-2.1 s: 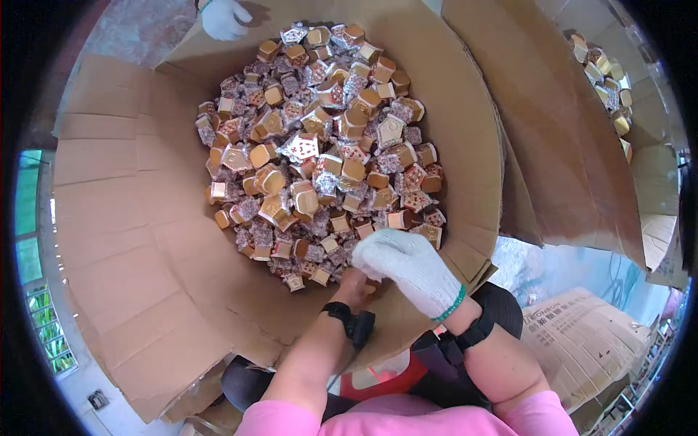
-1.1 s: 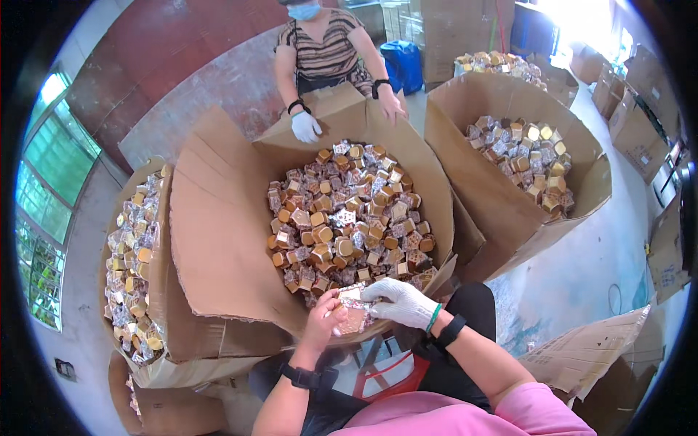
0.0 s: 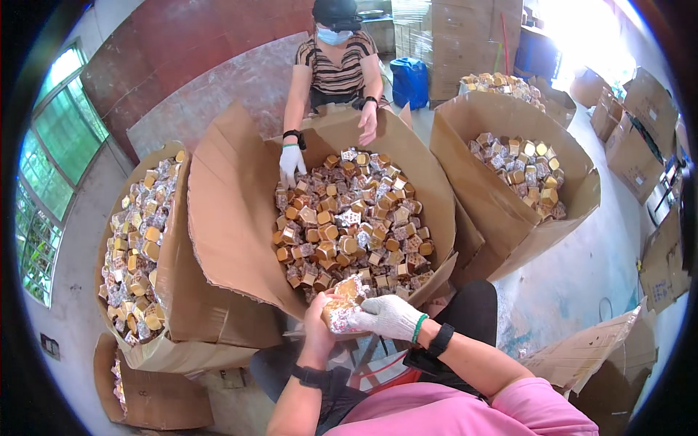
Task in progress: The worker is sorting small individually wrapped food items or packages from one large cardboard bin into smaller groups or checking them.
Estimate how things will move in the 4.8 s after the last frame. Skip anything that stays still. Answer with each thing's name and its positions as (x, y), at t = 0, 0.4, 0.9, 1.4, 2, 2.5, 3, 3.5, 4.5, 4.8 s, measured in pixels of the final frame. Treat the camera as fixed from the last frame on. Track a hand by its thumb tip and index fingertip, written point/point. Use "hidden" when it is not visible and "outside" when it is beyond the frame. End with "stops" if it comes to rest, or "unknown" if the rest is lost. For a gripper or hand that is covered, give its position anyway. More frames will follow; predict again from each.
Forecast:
pair of gingerbread house ornaments: (345, 305) (340, 313) (352, 312) (358, 319) (357, 318) (458, 198) hidden hidden hidden hidden
pair of gingerbread house ornaments: hidden hidden hidden hidden hidden hidden hidden (337, 250) (317, 255) (323, 261)
left hand: (318, 293)/(337, 293) (324, 299)/(346, 299) (320, 298)/(352, 299) (352, 302)/(358, 296) (338, 302)/(360, 302) (439, 184)/(457, 191) (361, 220)/(367, 226) (358, 259)/(341, 248) (309, 252)/(308, 253) (315, 260)/(315, 258)
right hand: (352, 319)/(365, 319) (355, 300)/(357, 311) (380, 281)/(379, 286) (375, 279)/(379, 281) (394, 270)/(393, 285) (411, 290)/(405, 294) (438, 252)/(434, 248) (408, 237)/(415, 236) (400, 244)/(403, 244) (398, 248)/(402, 248)

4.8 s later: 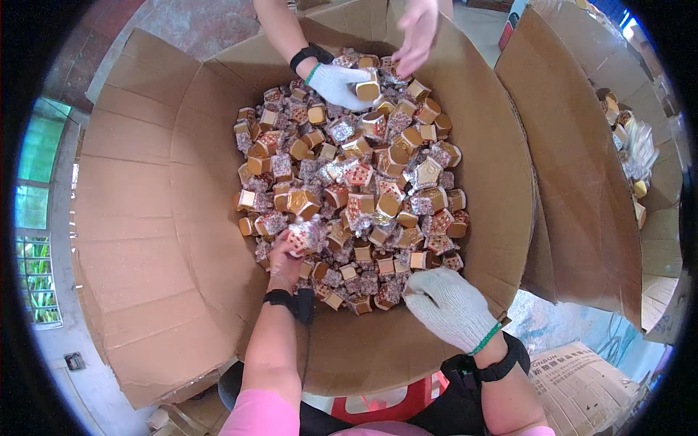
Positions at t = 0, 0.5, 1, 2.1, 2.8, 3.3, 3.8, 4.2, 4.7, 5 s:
pair of gingerbread house ornaments: (302, 237) (313, 238) (311, 322) (291, 428) (295, 384) (290, 387) (306, 383) (289, 374) (290, 379) (299, 381)
left hand: (289, 240)/(292, 229) (295, 243)/(306, 234) (285, 344)/(294, 299) (267, 416)/(270, 392) (247, 373)/(282, 365) (254, 362)/(274, 351) (267, 369)/(284, 352) (260, 356)/(270, 342) (265, 344)/(283, 334) (278, 343)/(298, 341)
right hand: (412, 300)/(419, 290) (409, 295)/(416, 288) (410, 315)/(405, 315) outside (369, 413)/(367, 402) (330, 415)/(347, 398) (328, 407)/(347, 389) (324, 410)/(343, 398) (308, 427)/(329, 418) (307, 433)/(321, 415)

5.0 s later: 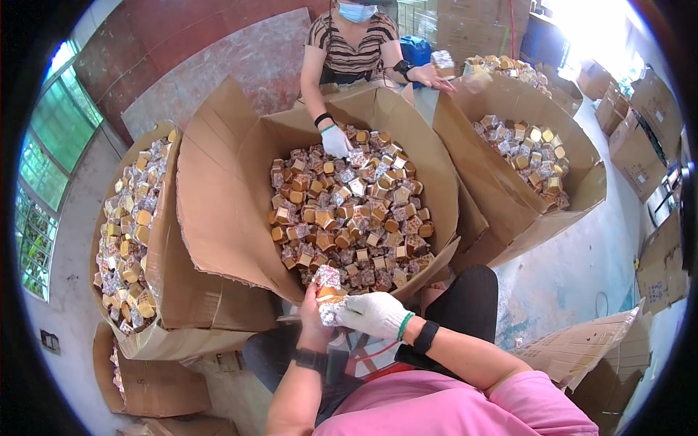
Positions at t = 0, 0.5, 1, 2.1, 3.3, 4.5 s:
pair of gingerbread house ornaments: (329, 294) (344, 286) (444, 187) hidden hidden hidden
pair of gingerbread house ornaments: hidden hidden hidden (374, 220) (374, 224) (360, 287)
left hand: (311, 281)/(327, 277) (331, 272)/(346, 269) (429, 163)/(452, 170) (375, 228)/(369, 206) (377, 227)/(366, 220) (353, 277)/(349, 262)
right hand: (339, 317)/(348, 312) (368, 282)/(366, 291) (402, 262)/(397, 263) (425, 198)/(415, 203) (420, 201)/(414, 206) (390, 255)/(381, 273)

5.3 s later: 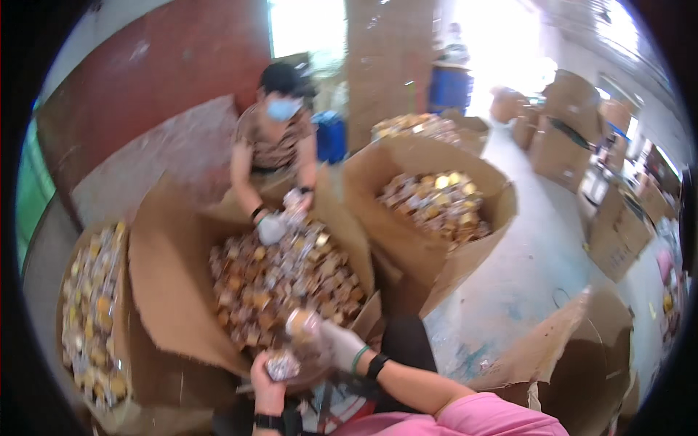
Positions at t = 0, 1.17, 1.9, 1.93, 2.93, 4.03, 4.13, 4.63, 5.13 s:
pair of gingerbread house ornaments: (292, 343) (295, 369) (297, 372) (297, 371) (276, 358) (284, 359) (282, 359) (283, 368) (281, 371)
left hand: (263, 354)/(270, 352) (279, 343)/(291, 340) (278, 351)/(299, 347) (275, 350)/(297, 345) (247, 352)/(265, 345) (265, 347)/(295, 345) (265, 347)/(295, 345) (271, 346)/(299, 339) (269, 348)/(298, 339)
right hand: (323, 323)/(318, 331) (310, 348)/(316, 355) (308, 339)/(312, 348) (310, 337)/(313, 346) (294, 381)/(311, 373) (309, 330)/(312, 317) (309, 331)/(313, 319) (324, 346)/(334, 345) (327, 349)/(336, 350)

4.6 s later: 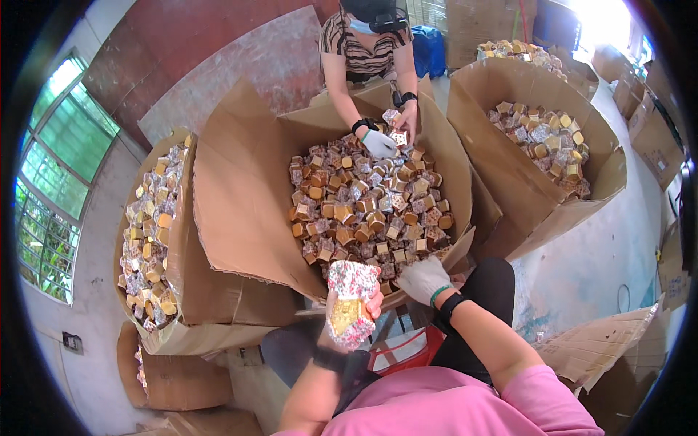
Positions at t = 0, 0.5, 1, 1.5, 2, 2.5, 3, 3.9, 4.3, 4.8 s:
pair of gingerbread house ornaments: (351, 303) (347, 306) (372, 307) (377, 306) (539, 154) hidden hidden hidden hidden hidden
pair of gingerbread house ornaments: hidden hidden hidden hidden hidden hidden hidden (425, 208) (379, 218) (368, 261)
left hand: (342, 274)/(376, 270) (339, 277)/(375, 270) (354, 280)/(363, 272) (352, 277)/(357, 272) (372, 269)/(376, 265) (387, 307)/(380, 299) (388, 286)/(385, 278) (384, 281)/(382, 273) (369, 254)/(363, 244) (356, 275)/(359, 263)
right hand: (401, 279)/(411, 278) (403, 281)/(412, 285) (385, 278)/(369, 277) (390, 306)/(374, 296) (559, 170)/(516, 163) (497, 169)/(482, 172) (431, 165)/(432, 170) (424, 218)/(433, 198) (382, 209)/(379, 208) (370, 249)/(373, 244)

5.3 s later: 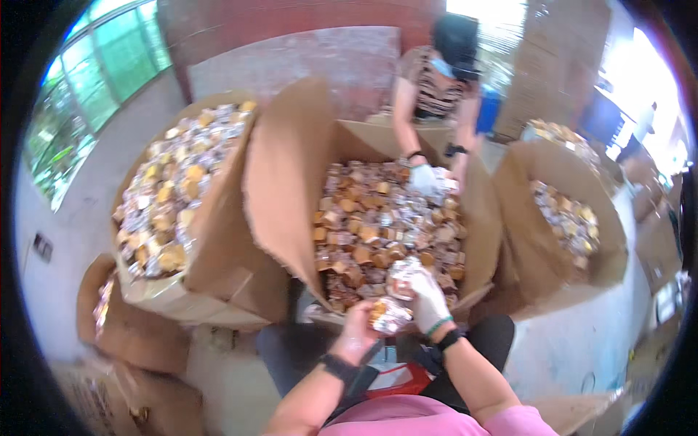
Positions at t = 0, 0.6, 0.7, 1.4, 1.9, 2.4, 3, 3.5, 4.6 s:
pair of gingerbread house ornaments: (397, 298) (391, 312) (389, 311) (359, 292) (362, 308) (381, 305) (375, 300) (375, 301) (429, 273)
left hand: (375, 299)/(389, 296) (374, 291)/(397, 294) (368, 287)/(393, 288) (334, 276)/(354, 272) (343, 289)/(350, 289) (377, 283)/(382, 291) (361, 274)/(377, 280) (363, 277)/(375, 279) (423, 244)/(441, 251)
right hand: (413, 277)/(408, 269) (401, 306)/(393, 283) (404, 305)/(395, 283) (391, 311)/(390, 302) (374, 337)/(389, 330) (383, 339)/(399, 331) (415, 314)/(409, 313) (405, 297)/(410, 295) (423, 304)/(416, 311)

